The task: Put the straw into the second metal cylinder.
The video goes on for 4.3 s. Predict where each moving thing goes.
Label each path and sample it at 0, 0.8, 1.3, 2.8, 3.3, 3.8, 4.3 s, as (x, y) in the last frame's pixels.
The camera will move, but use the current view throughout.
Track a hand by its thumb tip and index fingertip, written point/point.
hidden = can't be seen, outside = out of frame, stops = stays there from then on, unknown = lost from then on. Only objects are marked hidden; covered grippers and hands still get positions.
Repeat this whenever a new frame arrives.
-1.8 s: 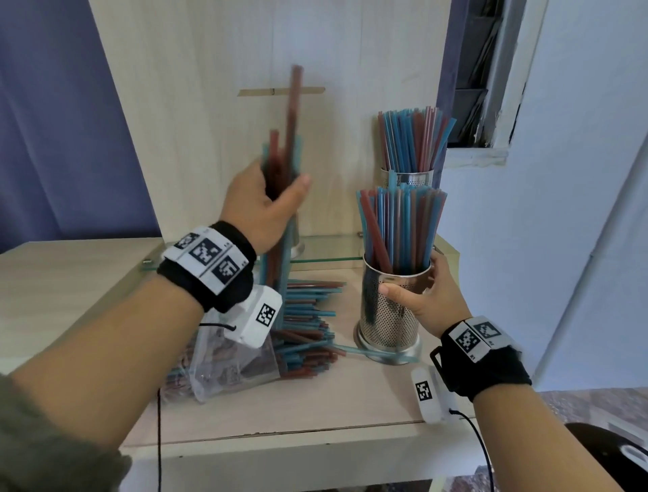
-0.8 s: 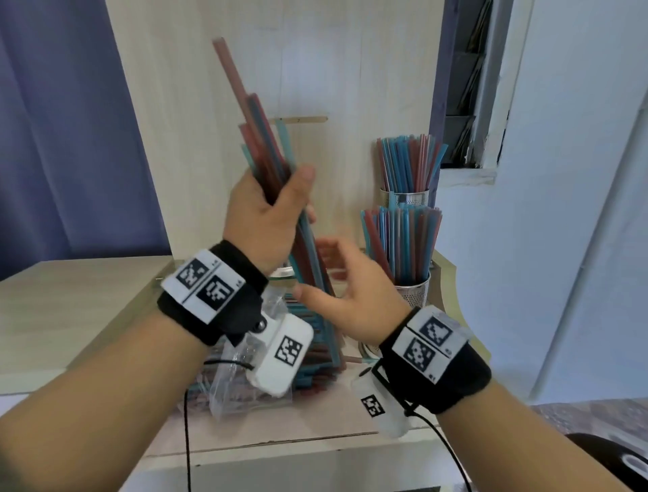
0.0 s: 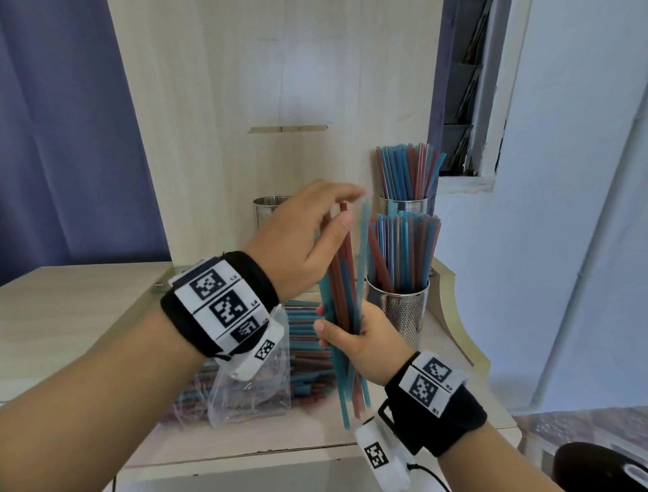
bunch of red and blue straws: (344, 299) (436, 308) (435, 309) (414, 309) (419, 307) (390, 306) (372, 298)
small handful of mostly blue straws: hidden hidden hidden (320, 323) (336, 244) (278, 194) (318, 258)
left hand: (348, 210)/(357, 179) (346, 359)/(348, 337) (356, 358)/(352, 358) (327, 331)/(318, 320) (359, 252)/(346, 239) (310, 172)/(292, 185) (342, 222)/(339, 261)
right hand: (316, 321)/(319, 316) (402, 299)/(411, 321) (402, 303)/(410, 322) (382, 301)/(390, 317) (386, 300)/(393, 315) (360, 298)/(367, 311) (337, 301)/(345, 291)

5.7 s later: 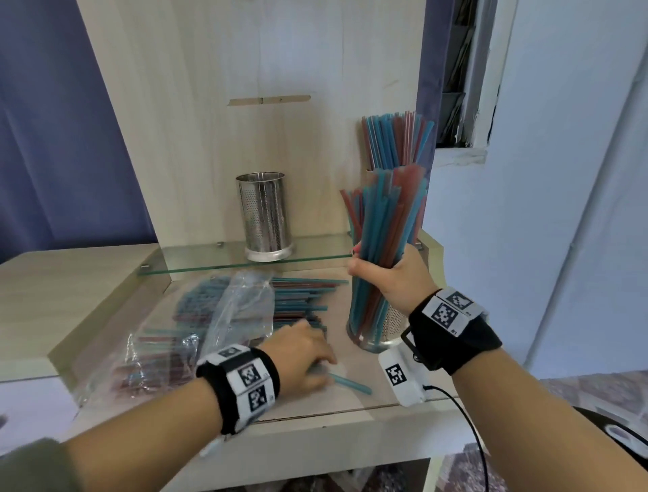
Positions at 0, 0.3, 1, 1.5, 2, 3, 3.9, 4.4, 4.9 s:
perforated metal cylinder: (375, 320) (375, 320) (375, 320) (386, 300) stops
bunch of red and blue straws: (384, 254) (416, 249) (435, 247) (466, 142) (439, 156) (392, 193) (388, 206) (388, 216) (387, 235)
left hand: (333, 374)/(336, 359) (357, 342)/(358, 335) (359, 246)/(343, 228) (396, 287)/(372, 244) (395, 291)/(366, 250) (393, 292)/(363, 244) stops
right hand: (349, 260)/(355, 252) (379, 259)/(383, 248) (390, 254)/(398, 246) (417, 154)/(423, 149) (397, 168)/(401, 163) (364, 204)/(403, 175) (359, 193)/(365, 126) (366, 173)/(374, 116) (367, 215)/(365, 184)

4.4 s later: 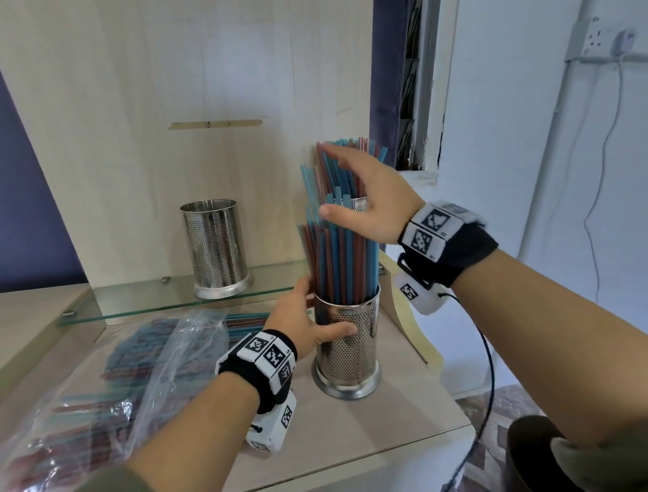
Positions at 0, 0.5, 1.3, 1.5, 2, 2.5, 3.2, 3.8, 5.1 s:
perforated metal cylinder: (346, 344) (347, 345) (337, 353) (332, 351) (327, 352) (326, 348) (328, 340) (333, 342) (305, 362)
bunch of red and blue straws: (346, 249) (347, 268) hidden hidden hidden hidden hidden hidden hidden
bunch of red and blue straws: hidden hidden hidden hidden hidden hidden (269, 339) (268, 276) (217, 233)
left hand: (359, 329)/(325, 278) (356, 329)/(324, 276) (297, 335)/(284, 270) (243, 374)/(238, 328) (258, 403)/(253, 352) (243, 394)/(238, 364) (270, 349)/(259, 338) (286, 281)/(270, 278) (231, 200)/(223, 199)
right hand: (320, 204)/(326, 145) (325, 248)/(321, 214) (325, 329)/(348, 271) (324, 326)/(351, 276) (321, 325)/(350, 275) (323, 325)/(350, 275) (321, 326)/(350, 274) (322, 327)/(350, 275) (271, 389)/(304, 320)

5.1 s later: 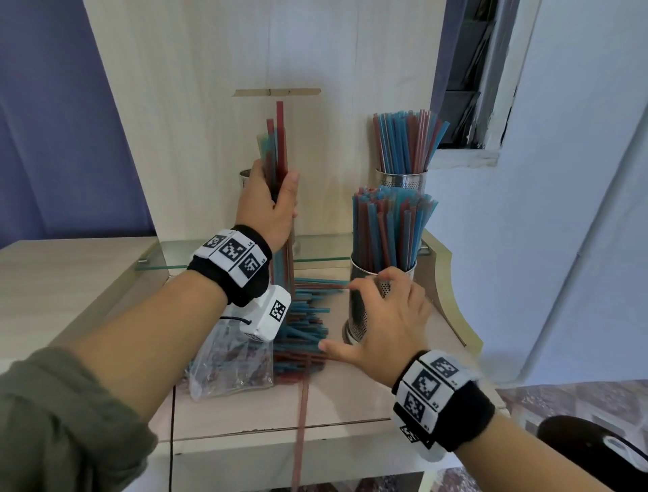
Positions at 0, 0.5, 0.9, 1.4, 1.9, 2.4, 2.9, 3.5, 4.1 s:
bunch of red and blue straws: (278, 198) (288, 208) (288, 191) (348, 222) (390, 269) (424, 250) (424, 250) (409, 243) (353, 227)
small handful of blue and red straws: hidden hidden hidden hidden hidden hidden (316, 309) (314, 253) (301, 204)
left hand: (295, 167)/(286, 166) (304, 179)/(297, 177) (308, 153)/(302, 164) (300, 183)/(320, 189) (301, 346)/(303, 320) (312, 335)/(301, 322) (316, 307)/(308, 306) (314, 262)/(315, 267) (317, 204)/(335, 207)
right hand: (318, 345)/(350, 288) (311, 432)/(298, 394) (296, 280)/(311, 240) (319, 257)/(328, 265) (361, 284)/(371, 310) (384, 265)/(389, 304) (385, 269)/(390, 307) (367, 265)/(371, 288) (305, 266)/(312, 249)

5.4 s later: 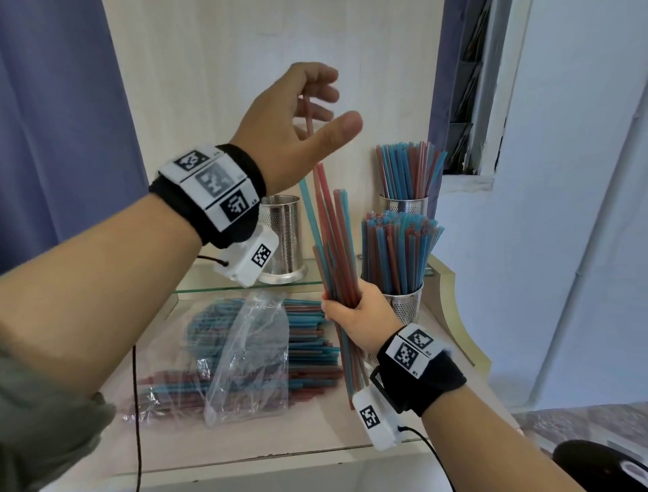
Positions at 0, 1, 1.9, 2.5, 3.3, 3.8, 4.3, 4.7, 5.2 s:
perforated metal cylinder: (403, 308) (403, 308) (403, 308) (403, 308) (393, 329) (393, 328) (393, 326) (401, 320) (404, 317)
bunch of red and blue straws: (340, 279) (353, 284) (363, 299) (431, 255) (474, 184) (456, 187) (443, 195) (456, 193) (435, 200)
left hand: (369, 111)/(335, 76) (337, 159)/(365, 184) (379, 243)/(376, 175) (369, 296)/(348, 234) (402, 317)/(370, 256) (403, 315)/(369, 254) (406, 314)/(370, 249) (406, 285)/(359, 209) (407, 294)/(360, 219)
right hand: (322, 299)/(325, 299) (330, 296)/(337, 293) (334, 294)/(342, 294) (407, 225)/(409, 229) (446, 166)/(461, 159) (424, 174)/(443, 159) (412, 181)/(424, 168) (430, 172)/(438, 157) (406, 189)/(414, 179)

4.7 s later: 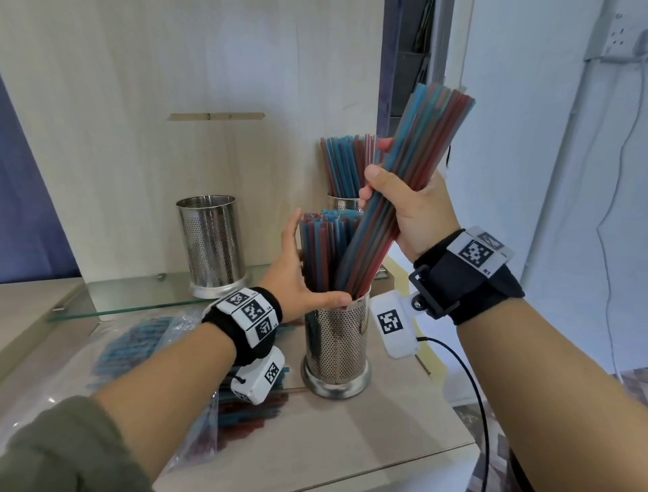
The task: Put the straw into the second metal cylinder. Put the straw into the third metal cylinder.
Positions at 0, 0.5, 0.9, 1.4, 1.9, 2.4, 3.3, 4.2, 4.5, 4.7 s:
perforated metal cylinder: (336, 345) (339, 341) (330, 342) (326, 347) (332, 342) (334, 344) (333, 342) (328, 348) (322, 322) (303, 262)
bunch of red and blue straws: (398, 191) (376, 199) (367, 200) (338, 210) (341, 224) (345, 229) (342, 259) hidden hidden hidden
left hand: (350, 296)/(298, 211) (351, 307)/(299, 221) (351, 306)/(299, 220) (347, 304)/(300, 221) (350, 307)/(299, 225) (349, 310)/(299, 226) (347, 309)/(301, 227) (206, 414)/(204, 325) (170, 464)/(180, 353) (172, 457)/(181, 356)
right hand: (368, 167)/(376, 149) (343, 187)/(351, 175) (338, 186)/(350, 173) (309, 208)/(338, 190) (308, 159)/(301, 136) (338, 177)/(322, 159) (338, 226)/(320, 199) (310, 323)/(347, 270) (302, 288)/(354, 243) (282, 229)/(339, 189)

